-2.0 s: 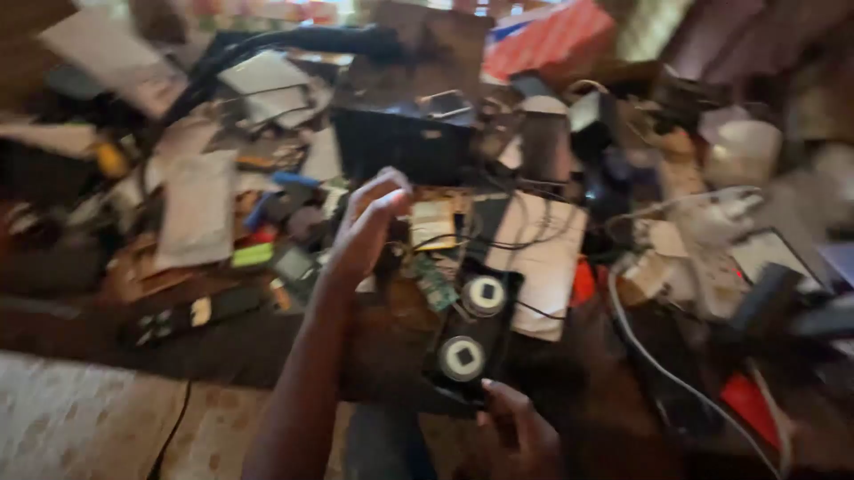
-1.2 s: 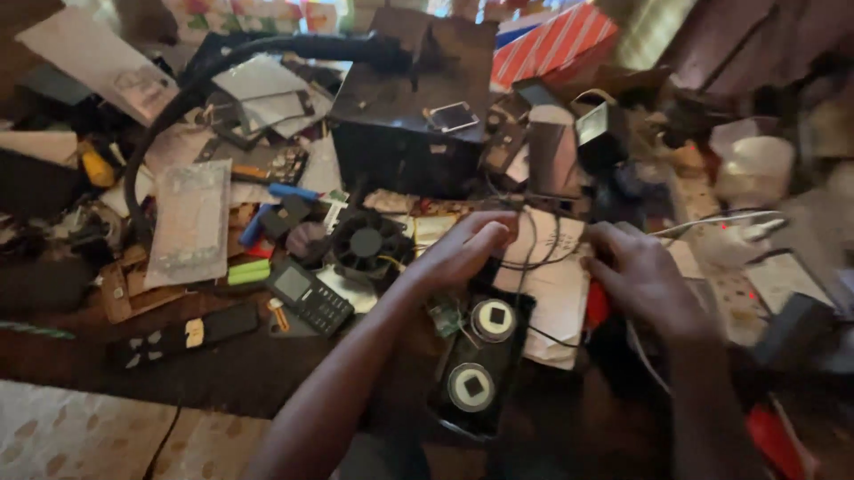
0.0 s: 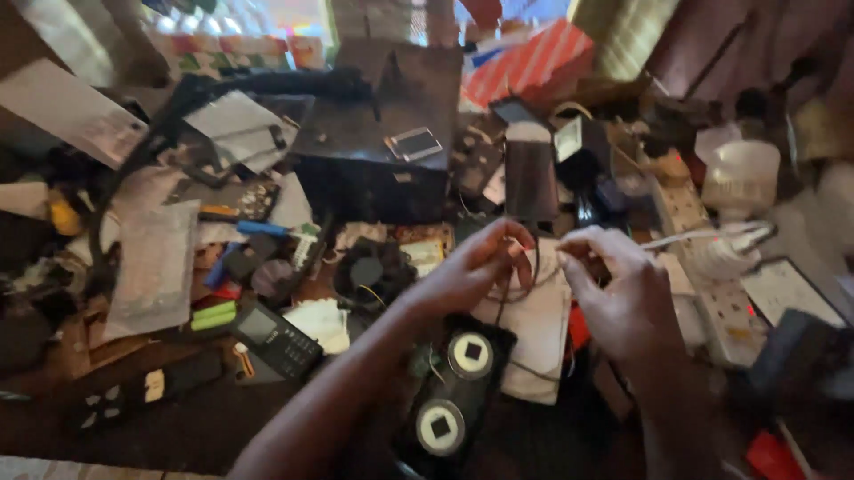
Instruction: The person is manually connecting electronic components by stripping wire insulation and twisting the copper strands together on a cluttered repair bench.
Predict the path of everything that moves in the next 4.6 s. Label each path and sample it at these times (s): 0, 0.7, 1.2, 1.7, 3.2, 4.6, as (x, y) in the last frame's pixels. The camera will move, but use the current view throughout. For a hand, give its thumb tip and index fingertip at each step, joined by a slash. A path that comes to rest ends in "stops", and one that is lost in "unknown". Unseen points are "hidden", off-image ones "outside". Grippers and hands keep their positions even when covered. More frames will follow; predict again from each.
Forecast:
black square cooling fan frame with wires: (370, 273) (370, 273) (370, 273) (370, 273) (322, 270) (332, 264)
black bladed fan rotor: (368, 271) (368, 271) (368, 271) (368, 271) hidden (329, 264)
thin white charger cable: (687, 236) (662, 241) stops
left hand: (518, 254)/(537, 247) (521, 265)/(526, 273) (529, 264)/(531, 274) (528, 267)/(530, 274) (218, 143)/(231, 132) (249, 147)/(261, 154)
right hand: (561, 261)/(558, 245) (548, 277)/(541, 267) (546, 278)/(541, 269) (544, 282)/(542, 269) (374, 287)/(386, 250) (493, 290)/(493, 289)

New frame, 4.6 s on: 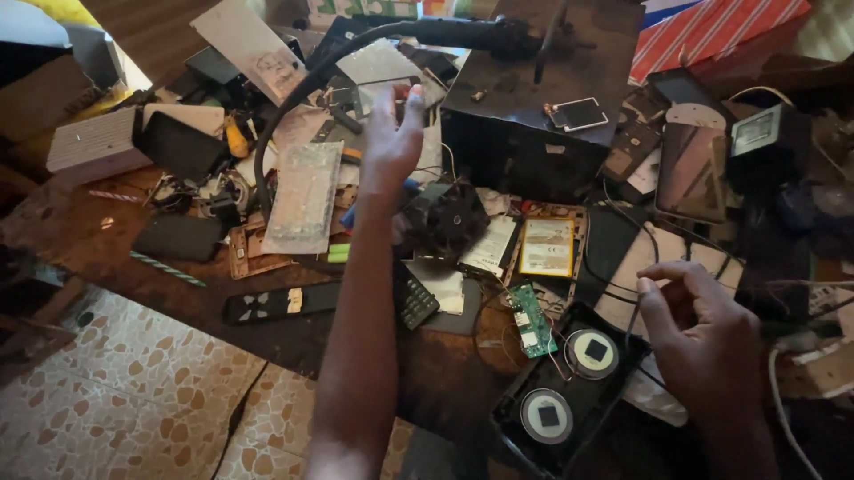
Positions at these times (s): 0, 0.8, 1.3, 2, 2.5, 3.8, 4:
black square cooling fan frame with wires: (447, 220) (461, 217) (631, 263) (676, 248) (681, 248) (702, 268) (703, 264)
black bladed fan rotor: (450, 220) (464, 218) (628, 265) (671, 263) hidden (714, 255) (716, 251)
left hand: (416, 89)/(419, 98) (472, 190)/(470, 154) (663, 214)/(677, 175) (684, 281)/(726, 176) (675, 280)/(731, 183) (695, 287)/(733, 220) (703, 286)/(727, 214)
right hand: (647, 284)/(643, 283) (645, 289)/(639, 285) (692, 313)/(645, 245) (681, 275)/(685, 256) (679, 286)/(715, 257) (689, 304)/(776, 252) (690, 303)/(802, 243)

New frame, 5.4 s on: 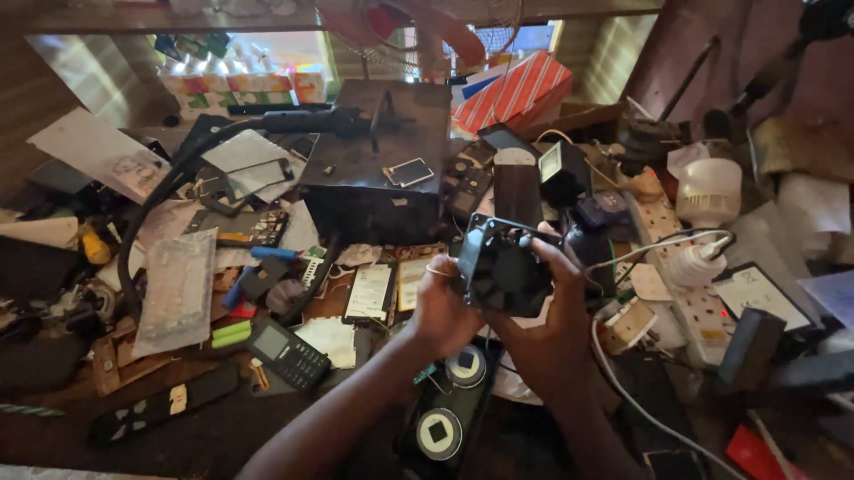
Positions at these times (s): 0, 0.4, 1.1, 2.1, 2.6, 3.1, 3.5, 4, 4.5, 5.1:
black square cooling fan frame with wires: (510, 267) (457, 233) (458, 230) (447, 224) (474, 242) (478, 244) (473, 242) (477, 248) (474, 241) (451, 222)
black bladed fan rotor: (512, 269) (472, 239) (470, 240) (461, 231) (484, 247) (489, 251) (485, 249) (488, 257) (485, 250) (463, 229)
left hand: (458, 261)/(485, 270) (411, 220)/(450, 213) (411, 213)/(446, 210) (395, 215)/(431, 214) (427, 222)/(455, 227) (434, 224)/(460, 227) (426, 220)/(462, 230) (438, 222)/(477, 232) (433, 221)/(467, 221) (414, 212)/(443, 216)
right hand: (489, 305)/(539, 245) (487, 300)/(491, 277) (489, 305)/(494, 258) (507, 311)/(490, 314) (488, 298)/(514, 244) (486, 299)/(511, 238) (489, 303)/(507, 246) (486, 297)/(505, 237) (476, 309)/(482, 253) (498, 318)/(479, 316)

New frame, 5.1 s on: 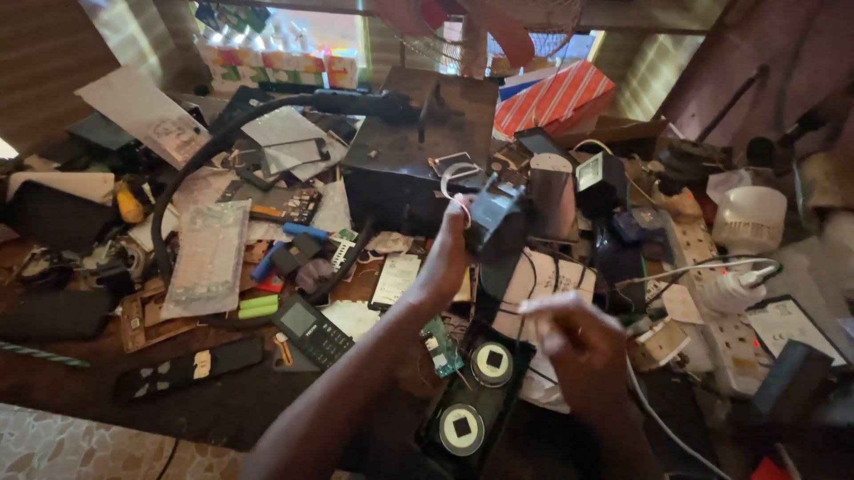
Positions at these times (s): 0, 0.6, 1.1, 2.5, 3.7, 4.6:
black square cooling fan frame with wires: (496, 217) (555, 259) (552, 268) (542, 273) (494, 242) (494, 242)
black bladed fan rotor: (508, 227) (552, 260) (552, 269) (559, 274) (599, 355) (579, 328)
left hand: (461, 204)/(488, 211) (562, 302)/(552, 230) (549, 275)/(545, 236) (565, 316)/(541, 235) (446, 200)/(530, 217) (463, 196)/(537, 219)
right hand: (541, 319)/(523, 316) (609, 274)/(563, 248) (589, 305)/(574, 246) (553, 292)/(562, 259) (640, 348)/(574, 295) (629, 298)/(593, 292)

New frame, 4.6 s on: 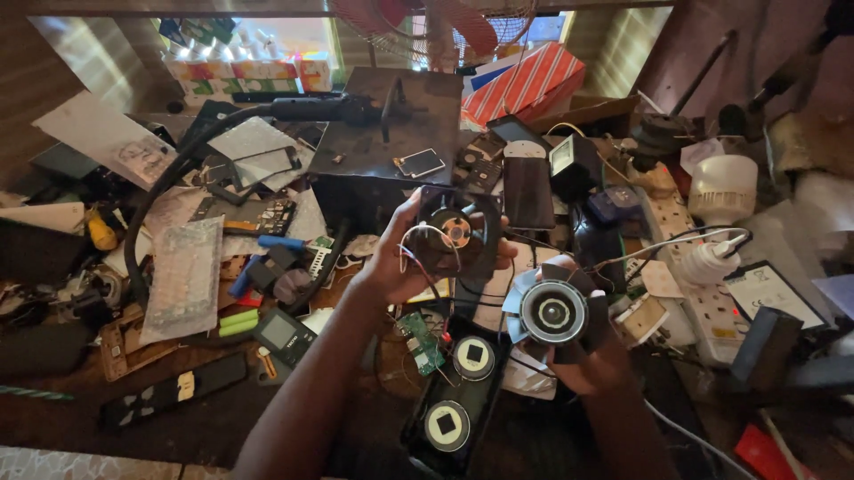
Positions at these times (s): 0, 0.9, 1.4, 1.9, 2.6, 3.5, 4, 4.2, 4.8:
black square cooling fan frame with wires: (455, 235) (455, 256) (434, 251) (420, 254) (374, 276) (378, 280) (328, 244) (328, 241) (361, 264)
black bladed fan rotor: (552, 312) (541, 298) (539, 313) (539, 276) (528, 262) (535, 272) (536, 276) (539, 278) (531, 283)
left hand: (421, 191)/(499, 208) (456, 212)/(437, 252) (441, 210)/(430, 220) (415, 209)/(398, 204) (528, 299)/(529, 235) (412, 298)/(392, 252) (322, 223)/(359, 209) (305, 210)/(361, 206) (341, 274)/(352, 230)
right hand: (599, 278)/(563, 275) (583, 286)/(534, 265) (582, 293)/(534, 276) (578, 265)/(537, 261) (560, 255)/(541, 241) (562, 272)/(541, 246) (565, 274)/(536, 244) (565, 274)/(548, 250) (560, 281)/(528, 250)

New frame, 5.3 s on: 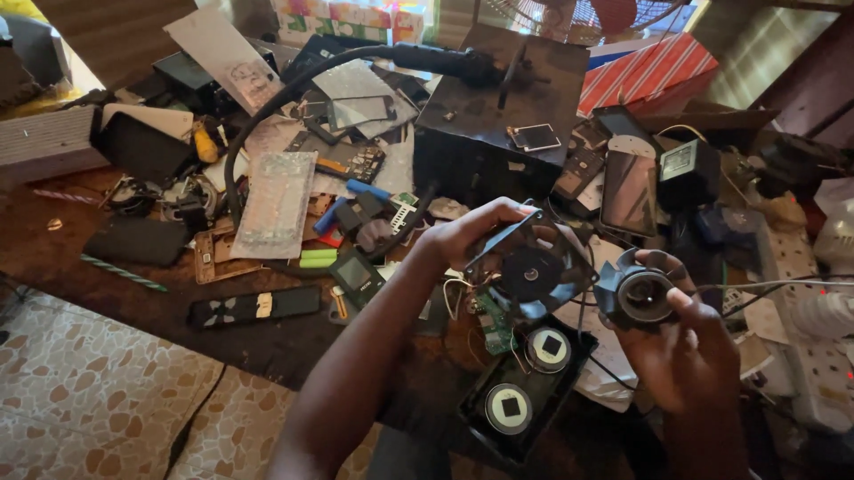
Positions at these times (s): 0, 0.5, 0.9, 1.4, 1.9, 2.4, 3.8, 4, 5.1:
black square cooling fan frame with wires: (530, 269) (532, 283) (454, 320) (397, 391) (405, 380) stops
black bladed fan rotor: (642, 292) (641, 295) (649, 298) (620, 323) outside outside outside outside outside
left hand: (501, 267)/(532, 218) (503, 286)/(535, 232) (477, 373)/(455, 307) (426, 454)/(427, 342) outside outside outside outside outside
right hand: (677, 297)/(642, 258) (676, 299)/(638, 261) (694, 299)/(653, 260) (662, 321)/(616, 282) outside/(580, 445) outside outside outside outside

